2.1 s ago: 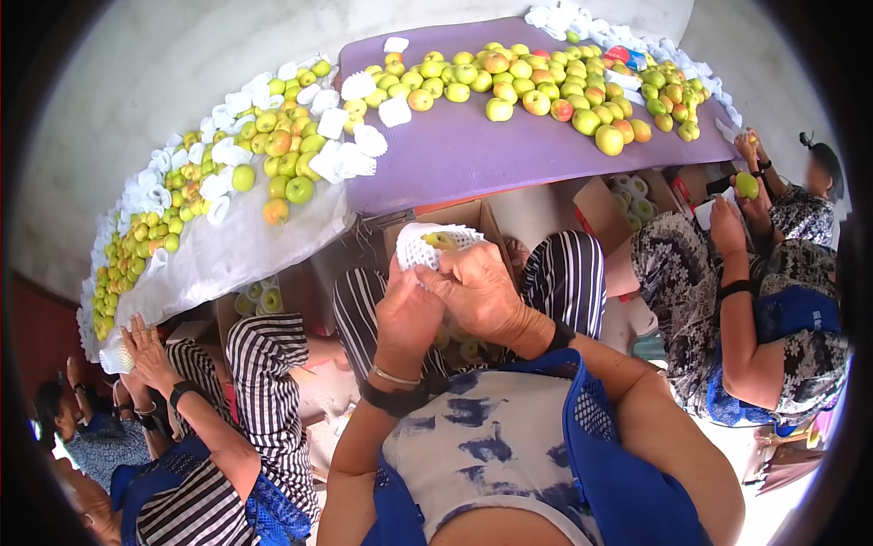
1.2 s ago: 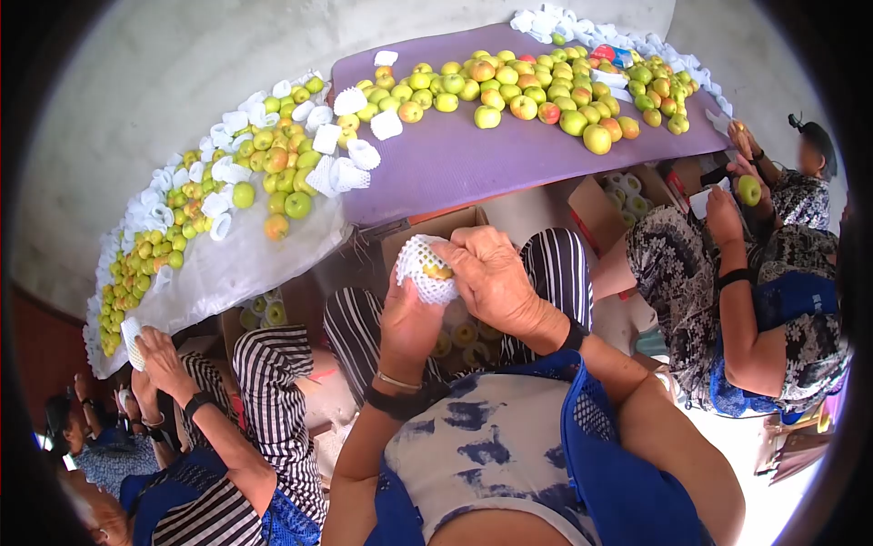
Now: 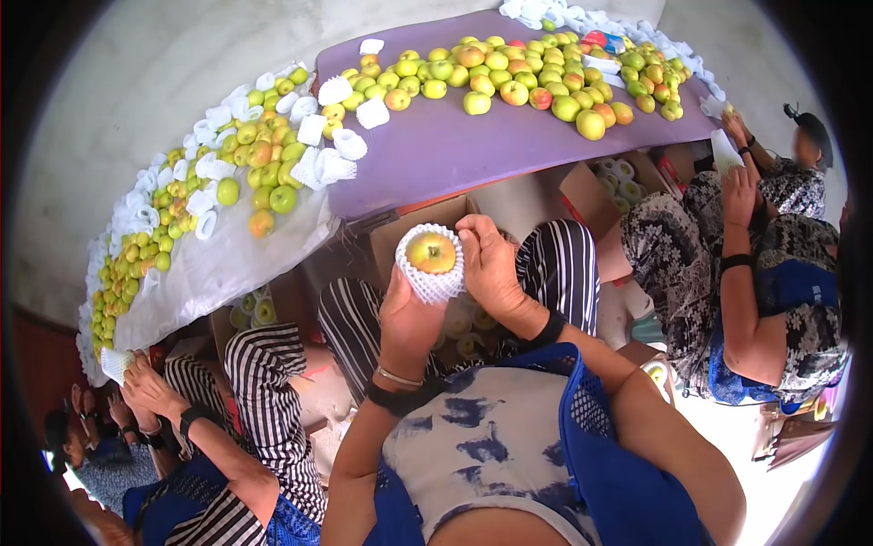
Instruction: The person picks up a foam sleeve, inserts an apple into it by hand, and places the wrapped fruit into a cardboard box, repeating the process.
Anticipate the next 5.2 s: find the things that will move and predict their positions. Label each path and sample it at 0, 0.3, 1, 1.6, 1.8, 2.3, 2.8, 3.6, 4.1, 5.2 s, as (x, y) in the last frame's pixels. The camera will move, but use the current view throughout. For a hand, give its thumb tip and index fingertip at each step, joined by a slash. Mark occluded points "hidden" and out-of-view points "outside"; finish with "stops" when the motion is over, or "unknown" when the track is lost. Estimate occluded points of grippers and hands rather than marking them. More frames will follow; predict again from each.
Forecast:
yellow-red apple in white foam sleeve: (431, 261) (424, 262) (439, 281) (439, 280) (467, 298) (490, 339) hidden hidden hidden (494, 344)
left hand: (403, 269)/(419, 235) (394, 267)/(414, 237) (411, 270)/(432, 263) (377, 266)/(389, 274) (401, 281)/(410, 294) (440, 314)/(438, 316) (452, 331)/(458, 335) (478, 350)/(477, 354) (481, 350)/(484, 357) (481, 337)/(482, 338)
right hand: (463, 233)/(463, 229) (465, 243)/(468, 218) (448, 308)/(423, 256) (432, 291)/(432, 268) (456, 308)/(460, 287) (488, 352)/(494, 347) (490, 351)/(494, 347) (487, 344)/(489, 340) (483, 342)/(484, 331) (496, 352)/(490, 350)

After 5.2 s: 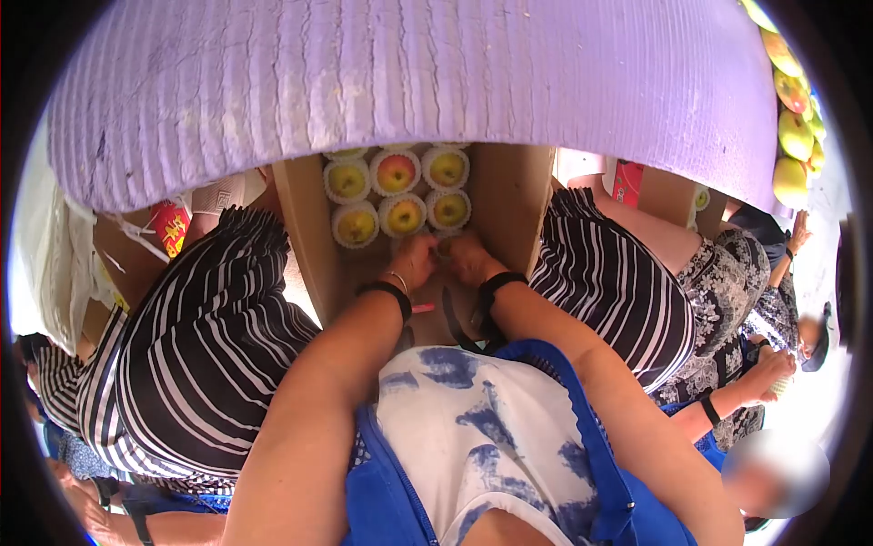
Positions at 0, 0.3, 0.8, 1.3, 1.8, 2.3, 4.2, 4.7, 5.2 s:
white foam net sleeve: hidden hidden hidden hidden hidden (510, 324) (505, 310) (507, 357) hidden
left hand: (434, 241)/(434, 241) (426, 241)/(431, 249) (443, 232)/(436, 235) (311, 492)/(346, 483) (183, 468)/(208, 477) unknown
right hand: (446, 264)/(438, 253) (452, 268)/(445, 255) (441, 232)/(442, 236) outside unknown

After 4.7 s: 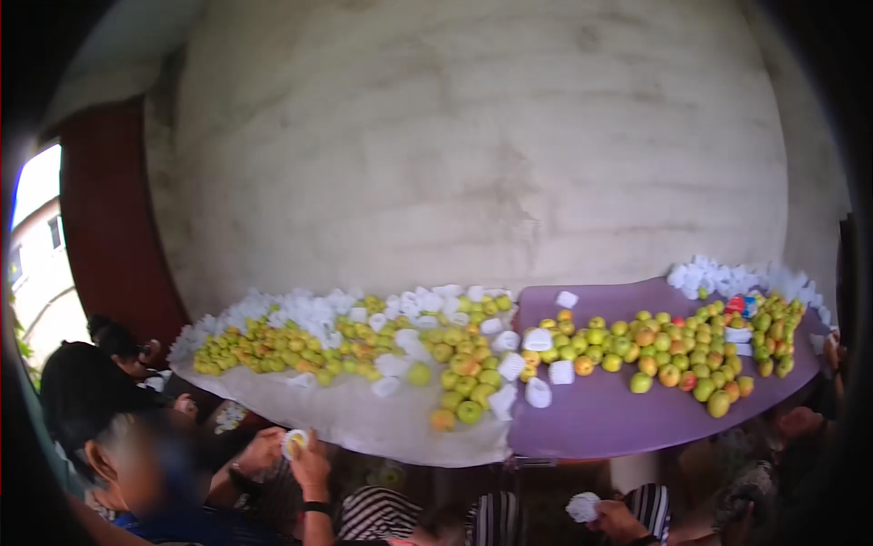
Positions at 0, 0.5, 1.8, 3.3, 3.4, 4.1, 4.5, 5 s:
white foam net sleeve: (584, 508) hidden (569, 509) (566, 521) (566, 521) (580, 515) (573, 530) (564, 535)

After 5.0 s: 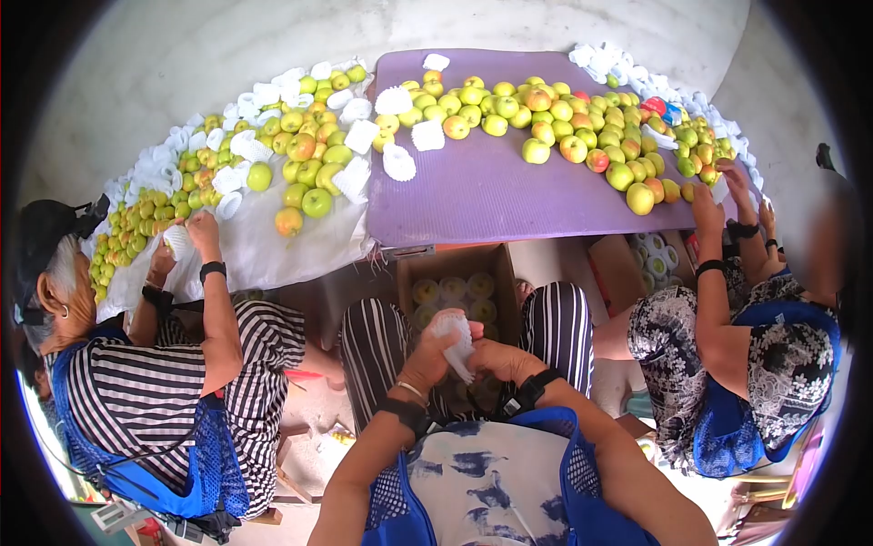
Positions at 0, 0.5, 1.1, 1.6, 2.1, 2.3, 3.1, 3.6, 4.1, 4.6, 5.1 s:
white foam net sleeve: (454, 341) (444, 338) (428, 347) (440, 354) (450, 345) (455, 339) (477, 317) (366, 216) (435, 190) (416, 178) (423, 179)
green apple: (536, 150) (536, 150) (536, 150) (536, 150) (536, 150) (536, 150) (536, 150) (536, 150) (536, 150) (534, 151) (474, 146)
left hand: (452, 327)/(463, 316) (449, 326)/(452, 316) (397, 305)/(416, 329) (414, 319)/(426, 351) (435, 323)/(438, 360) (446, 327)/(448, 361) (435, 308)/(451, 296) (310, 219)/(325, 206) (396, 184)/(405, 181) (387, 180)/(393, 177) (414, 176)/(413, 175)
right hand: (467, 366)/(455, 363) (443, 372)/(440, 355) (425, 357)/(433, 350) (431, 362)/(432, 354) (430, 360)/(438, 356) (436, 351)/(438, 338) (502, 318)/(495, 309) (521, 263)/(513, 263) (552, 167)/(555, 167) (523, 154)/(538, 137) (498, 129)/(465, 136)

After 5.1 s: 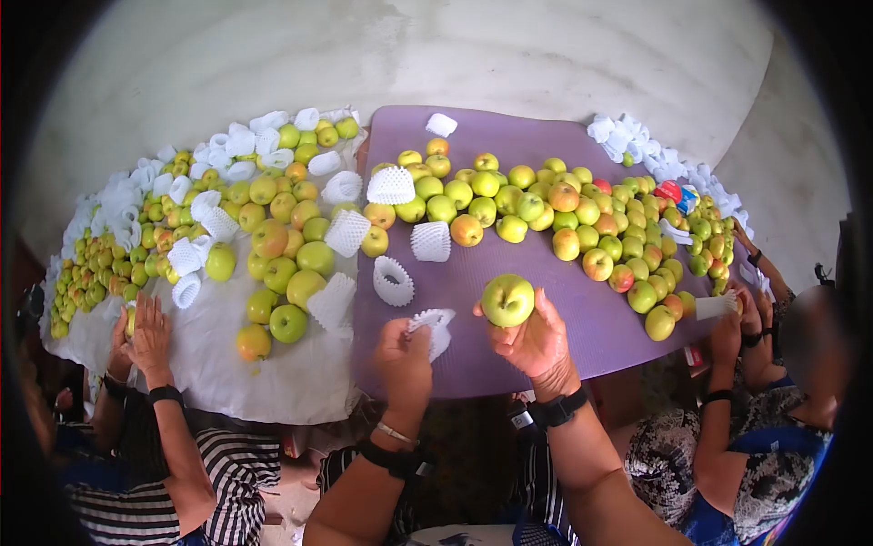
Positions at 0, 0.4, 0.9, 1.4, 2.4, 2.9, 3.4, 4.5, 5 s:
white foam net sleeve: (432, 332) (443, 312) (455, 310) (468, 305) (488, 311) (474, 320) (474, 309) (488, 325) (487, 326)
green apple: (507, 300) (502, 310) (499, 350) (494, 358) (506, 324) (476, 320) (473, 321) (485, 332) (484, 333)
left hand: (421, 327)/(419, 324) (439, 321)/(434, 318) (450, 319)/(441, 320) (466, 326)/(454, 328) (487, 348)/(482, 334) (467, 328)/(453, 307) (463, 326)/(454, 301) (462, 323)/(461, 303) (482, 335)/(467, 309)
right hand: (546, 287)/(498, 284) (520, 325)/(494, 292) (518, 374)/(480, 327) (503, 387)/(482, 330) (487, 340)/(517, 299) (488, 340)/(506, 302) (490, 339)/(494, 319) (506, 316)/(507, 303) (499, 318)/(502, 305)

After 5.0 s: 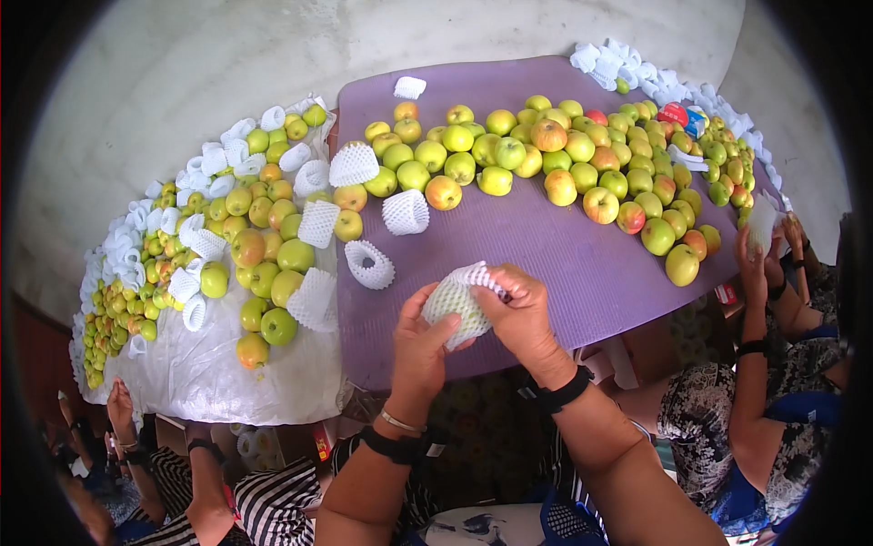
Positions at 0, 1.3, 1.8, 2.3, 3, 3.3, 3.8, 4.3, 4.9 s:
white foam net sleeve: (461, 303) (424, 291) (447, 310) (466, 321) (429, 315) (424, 316) (448, 349) (473, 415) (462, 485)
green apple: (456, 313) (425, 293) (453, 312) (471, 324) (429, 314) (423, 313) (458, 347) (480, 413) (464, 485)
left hand: (455, 315)/(440, 285) (400, 309)/(420, 277) (430, 317)/(436, 281) (443, 330)/(450, 288) (394, 309)/(424, 284) (388, 309)/(424, 289) (416, 325)/(446, 317) (373, 352)/(437, 355) (318, 384)/(385, 380)
right hand: (475, 291)/(474, 277) (430, 342)/(430, 336) (466, 298)/(463, 275) (485, 272)/(474, 281) (470, 301)/(470, 283) (462, 318)/(460, 280) (458, 369)/(435, 323) (484, 441)/(458, 396) (459, 493)/(453, 483)

